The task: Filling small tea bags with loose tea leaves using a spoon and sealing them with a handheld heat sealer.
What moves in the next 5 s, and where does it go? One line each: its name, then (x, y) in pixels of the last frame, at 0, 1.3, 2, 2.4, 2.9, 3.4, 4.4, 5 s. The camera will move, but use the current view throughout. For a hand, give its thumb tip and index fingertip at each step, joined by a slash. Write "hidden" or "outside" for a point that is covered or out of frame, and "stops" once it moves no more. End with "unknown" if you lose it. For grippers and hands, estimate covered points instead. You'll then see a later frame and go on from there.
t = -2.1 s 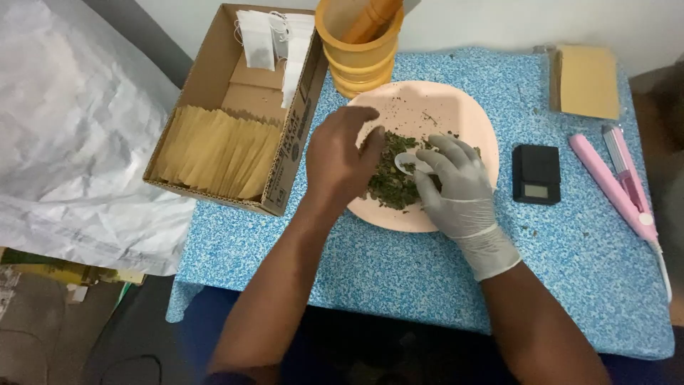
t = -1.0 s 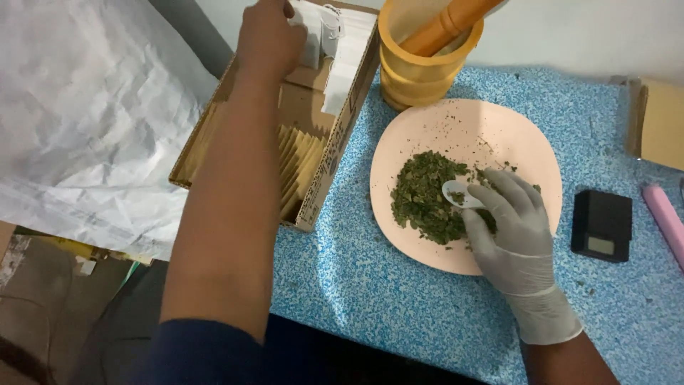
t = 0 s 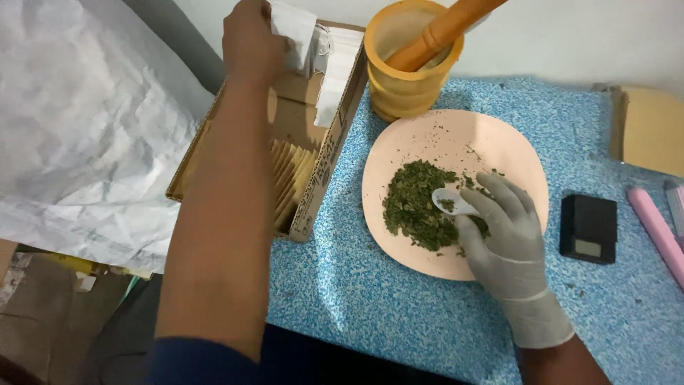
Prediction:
white paper tea bag: (294, 32) (463, 211) (459, 216) (459, 218) (464, 206) (464, 205) (423, 176) (429, 180)
white plastic spoon: (455, 204) (482, 204) (481, 212) (482, 215) (493, 216) (494, 215) (466, 201) (496, 183)
left hand: (284, 44)/(265, 31) (449, 193)/(439, 214) (442, 197)/(441, 209) (443, 203)/(446, 204) (463, 218)/(458, 170) (452, 216)/(460, 176) (422, 184)/(411, 154) (423, 191)/(414, 160)
right hand: (467, 214)/(464, 193) (476, 206)/(493, 180) (471, 209)/(480, 200) (465, 207)/(476, 198) (482, 204)/(485, 204) (482, 203)/(482, 202) (480, 206)/(488, 205) (504, 197)/(514, 190)

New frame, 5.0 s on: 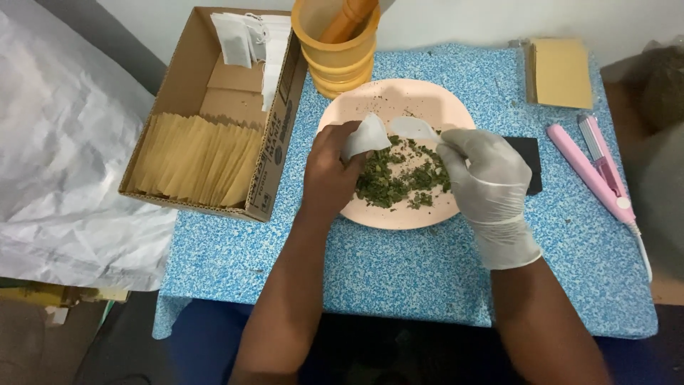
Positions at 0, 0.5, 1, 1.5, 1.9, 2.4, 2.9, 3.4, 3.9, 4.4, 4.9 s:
white paper tea bag: (366, 137) (375, 145) (381, 144) (385, 141) (386, 141) (387, 144) (376, 139) (355, 124) (363, 128) (366, 133) (366, 134)
white plastic spoon: (425, 132) (418, 142) (426, 137) (421, 134) (417, 137) (416, 141) (421, 132) (414, 149) (435, 170) stops
left hand: (366, 152)/(354, 124) (373, 163)/(367, 130) (359, 156)/(354, 114) (360, 146)/(358, 127) (363, 146)/(360, 124) (371, 153)/(367, 131) (362, 148)/(350, 118) (344, 136)/(339, 128) (361, 141)/(359, 123) (364, 139)/(366, 130) (362, 138)/(363, 129)
right hand: (437, 145)/(444, 137) (437, 150)/(434, 144) (445, 145)/(444, 137) (438, 144)/(442, 141) (428, 145)/(434, 143) (427, 154)/(429, 151) (440, 126)/(440, 127) (434, 155)/(430, 154) (469, 167)/(473, 154) (529, 192)/(540, 170) (538, 188)/(550, 168)

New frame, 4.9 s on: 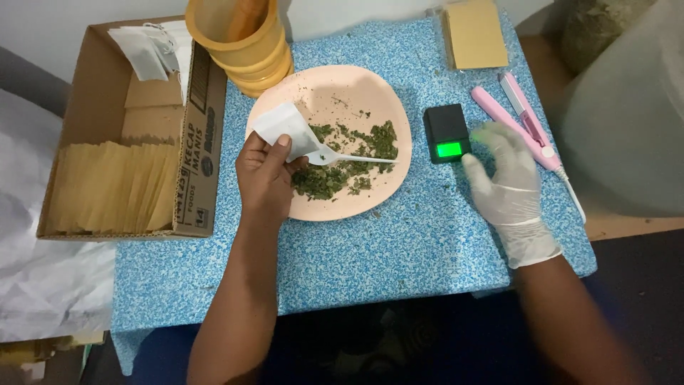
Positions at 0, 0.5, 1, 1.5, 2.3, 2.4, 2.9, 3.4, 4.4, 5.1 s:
white paper tea bag: (286, 130) (356, 121) (379, 123) (376, 128) (377, 125) (374, 127) (366, 134) (373, 129) (373, 121) (449, 95)
left hand: (282, 136)/(284, 126) (353, 128)/(352, 113) (331, 115)/(329, 99) (351, 135)/(351, 113) (354, 132)/(346, 126) (352, 131)/(346, 120) (366, 132)/(355, 133) (353, 120)/(349, 121) (367, 131)/(364, 128) (352, 131)/(355, 128)
right hand: (465, 154)/(472, 132) (395, 141)/(402, 104) (383, 136)/(396, 99) (388, 136)/(398, 109) (392, 133)/(406, 107) (383, 136)/(395, 108) (372, 146)/(382, 115) (378, 140)/(393, 105) (388, 143)/(403, 106) (465, 117)/(474, 85)

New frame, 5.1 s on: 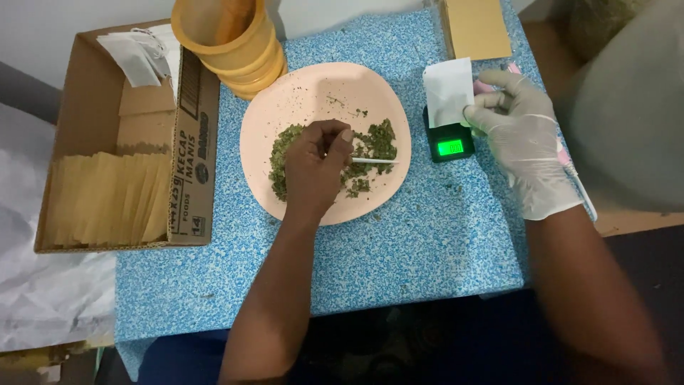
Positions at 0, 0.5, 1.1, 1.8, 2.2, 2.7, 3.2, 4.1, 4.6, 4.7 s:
white paper tea bag: (449, 92) (449, 103) (449, 105) (449, 105) (449, 105) (449, 105) (449, 105) (450, 110) (357, 192) (338, 198)
left hand: (347, 134)/(350, 131) (347, 136)/(349, 129) (339, 131)/(342, 128) (335, 131)/(339, 126) (337, 132)/(341, 130) (337, 130)/(340, 128) (336, 133)/(340, 128) (338, 132)/(340, 129) (328, 149)/(361, 122) (333, 171)/(375, 150)
right hand: (467, 114)/(475, 79) (465, 118)/(475, 86) (499, 95)/(500, 82) (499, 99)/(498, 85) (501, 101)/(499, 85) (500, 99)/(499, 84) (484, 82)/(471, 62) (456, 82)/(455, 92) (355, 155)/(354, 161) (343, 156)/(344, 172)

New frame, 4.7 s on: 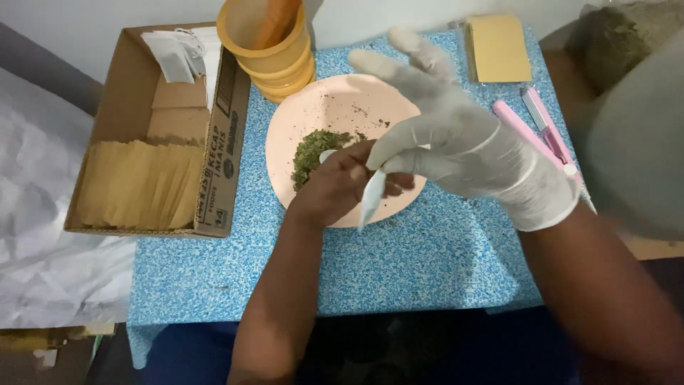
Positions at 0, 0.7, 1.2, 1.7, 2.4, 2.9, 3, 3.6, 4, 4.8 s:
white paper tea bag: (372, 196) (368, 135) (384, 140) (408, 156) (414, 168) stops
pink handheld heat sealer: (542, 136) (536, 132) (533, 118) (451, 156) stops
left hand: (365, 171)/(402, 156) (348, 133)/(346, 128) (363, 137)/(361, 132) (388, 150)/(387, 148) (396, 159)/(395, 157) (398, 160)/(396, 157) (399, 159)/(396, 158) (403, 167)/(401, 155) stops
right hand: (379, 156)/(377, 172) (516, 146)/(541, 117) (530, 138)/(558, 86) (452, 178)/(463, 131) (449, 177)/(454, 144) (450, 176)/(455, 146) (450, 175)/(454, 146) stops

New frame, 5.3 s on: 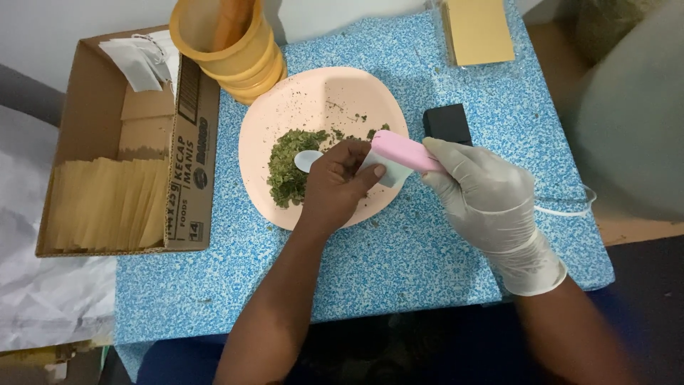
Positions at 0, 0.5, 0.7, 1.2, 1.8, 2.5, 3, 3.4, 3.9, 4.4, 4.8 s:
white paper tea bag: (387, 169) (387, 170) (387, 170) (388, 171) (388, 170) (387, 171) (388, 170) (387, 172) (390, 174) (379, 160) (368, 151)
pink handheld heat sealer: (422, 157) (422, 157) (422, 157) (422, 157) (423, 156) (422, 157) (422, 156) (421, 158) (420, 160) (502, 110) (508, 124)
left hand: (380, 168)/(377, 157) (380, 167)/(378, 156) (380, 166)/(378, 156) (379, 167)/(377, 157) (379, 166)/(377, 156) (379, 168)/(374, 158) (379, 166)/(378, 157) (380, 168)/(378, 157) (378, 163)/(379, 154) (363, 155)/(361, 148) (354, 147)/(353, 138)
right hand: (427, 167)/(430, 141) (426, 167)/(430, 142) (424, 169)/(430, 143) (426, 166)/(431, 142) (426, 167)/(431, 141) (426, 167)/(431, 141) (426, 167)/(430, 142) (424, 168)/(429, 143) (423, 170)/(429, 145) (499, 125)/(510, 100) (499, 132)/(528, 118)

